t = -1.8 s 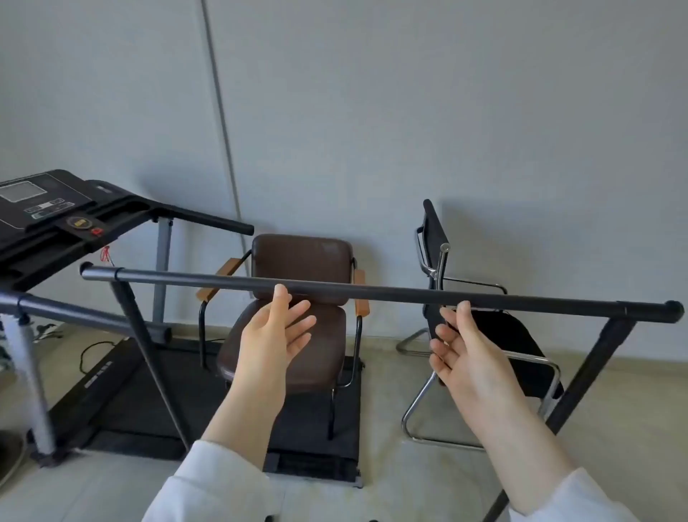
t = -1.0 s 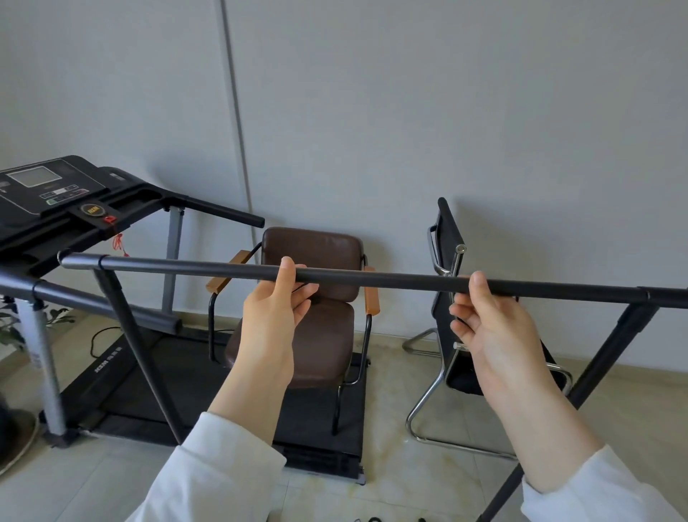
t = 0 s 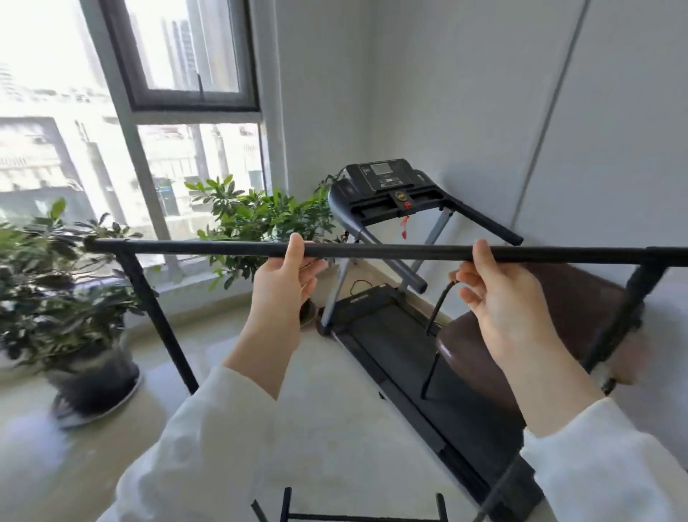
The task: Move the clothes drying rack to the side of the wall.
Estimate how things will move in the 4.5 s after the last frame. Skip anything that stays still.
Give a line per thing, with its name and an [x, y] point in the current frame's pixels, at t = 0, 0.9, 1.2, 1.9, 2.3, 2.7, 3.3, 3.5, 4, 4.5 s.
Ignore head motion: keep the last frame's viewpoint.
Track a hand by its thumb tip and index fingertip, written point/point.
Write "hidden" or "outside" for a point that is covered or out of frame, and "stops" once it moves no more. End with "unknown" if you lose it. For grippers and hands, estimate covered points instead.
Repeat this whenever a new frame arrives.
black clothes drying rack: [387, 252] outside hidden hidden hidden hidden hidden hidden hidden hidden
left hand: [299, 233]/[317, 249] outside unknown
right hand: [479, 241]/[466, 256] outside outside unknown

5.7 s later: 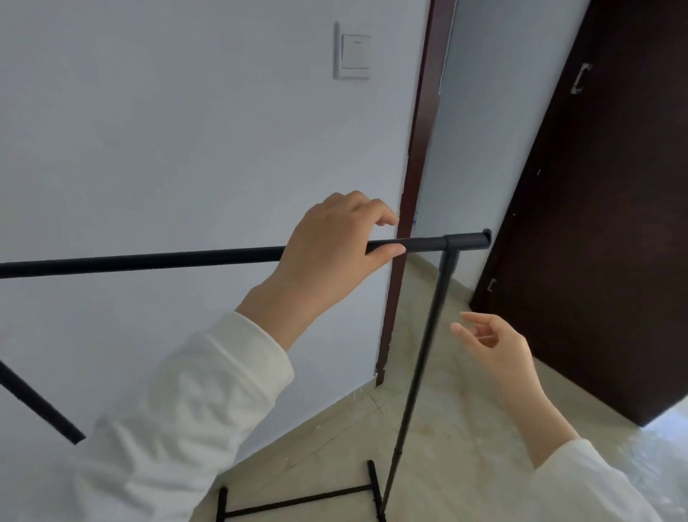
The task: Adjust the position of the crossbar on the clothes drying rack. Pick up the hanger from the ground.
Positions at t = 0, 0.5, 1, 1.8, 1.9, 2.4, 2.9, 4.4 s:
black clothes drying rack: [199, 258] [243, 244] [224, 215] [276, 191] [282, 189] [309, 187] [309, 187] hidden
left hand: [404, 238]/[396, 213] [408, 230]/[391, 225] [370, 185]/[355, 188] [372, 171]/[358, 174] [374, 171]/[361, 174] [412, 153]/[415, 156] outside unknown
right hand: [452, 324]/[459, 314] [424, 305]/[423, 296] [388, 255]/[388, 248] [382, 230]/[383, 224] [384, 230]/[386, 224] [425, 227]/[420, 227] outside unknown

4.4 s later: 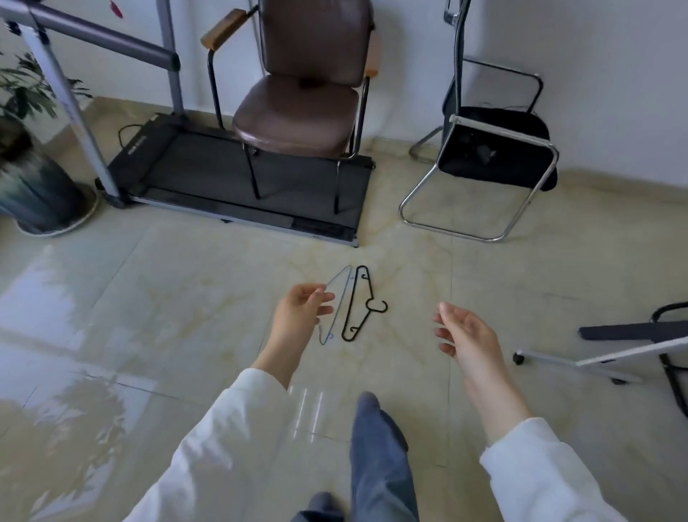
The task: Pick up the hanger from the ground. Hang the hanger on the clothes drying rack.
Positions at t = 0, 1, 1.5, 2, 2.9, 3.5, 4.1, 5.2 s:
blue wire hanger: [334, 305] [334, 305] [330, 303] [332, 299] [289, 286] [133, 435] hidden hidden
black plastic hanger: [360, 303] [360, 303] [357, 303] [361, 301] [293, 280] [143, 420] hidden hidden
left hand: [318, 287]/[325, 285] [317, 296]/[314, 297] [319, 308]/[315, 308] [324, 304]/[323, 305] [293, 269]/[289, 275] [133, 394]/[146, 389] unknown
right hand: [439, 304]/[437, 307] [363, 303]/[368, 309] [362, 314]/[365, 320] [364, 309]/[367, 311] [297, 279]/[302, 280] [153, 402]/[164, 395] unknown

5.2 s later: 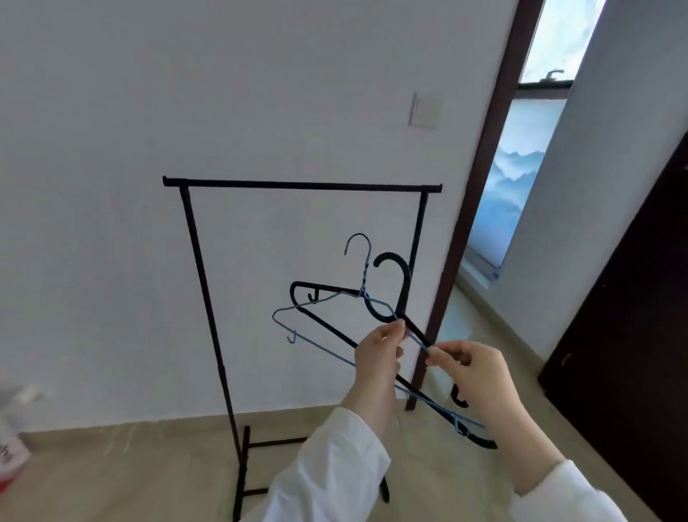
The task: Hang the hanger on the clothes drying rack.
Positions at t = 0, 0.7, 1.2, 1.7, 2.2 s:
blue wire hanger: [360, 339] [313, 221] [316, 224] [317, 232] [309, 244]
black plastic hanger: [382, 342] [326, 224] [333, 224] stops
left hand: [403, 321]/[412, 329] [339, 207]/[346, 211] [338, 211]/[344, 213] [336, 226]/[340, 227] [328, 232]/[319, 237]
right hand: [429, 346]/[426, 351] [357, 216]/[354, 221] [359, 217]/[355, 221] [355, 230]/[354, 232] [348, 228]/[359, 227]

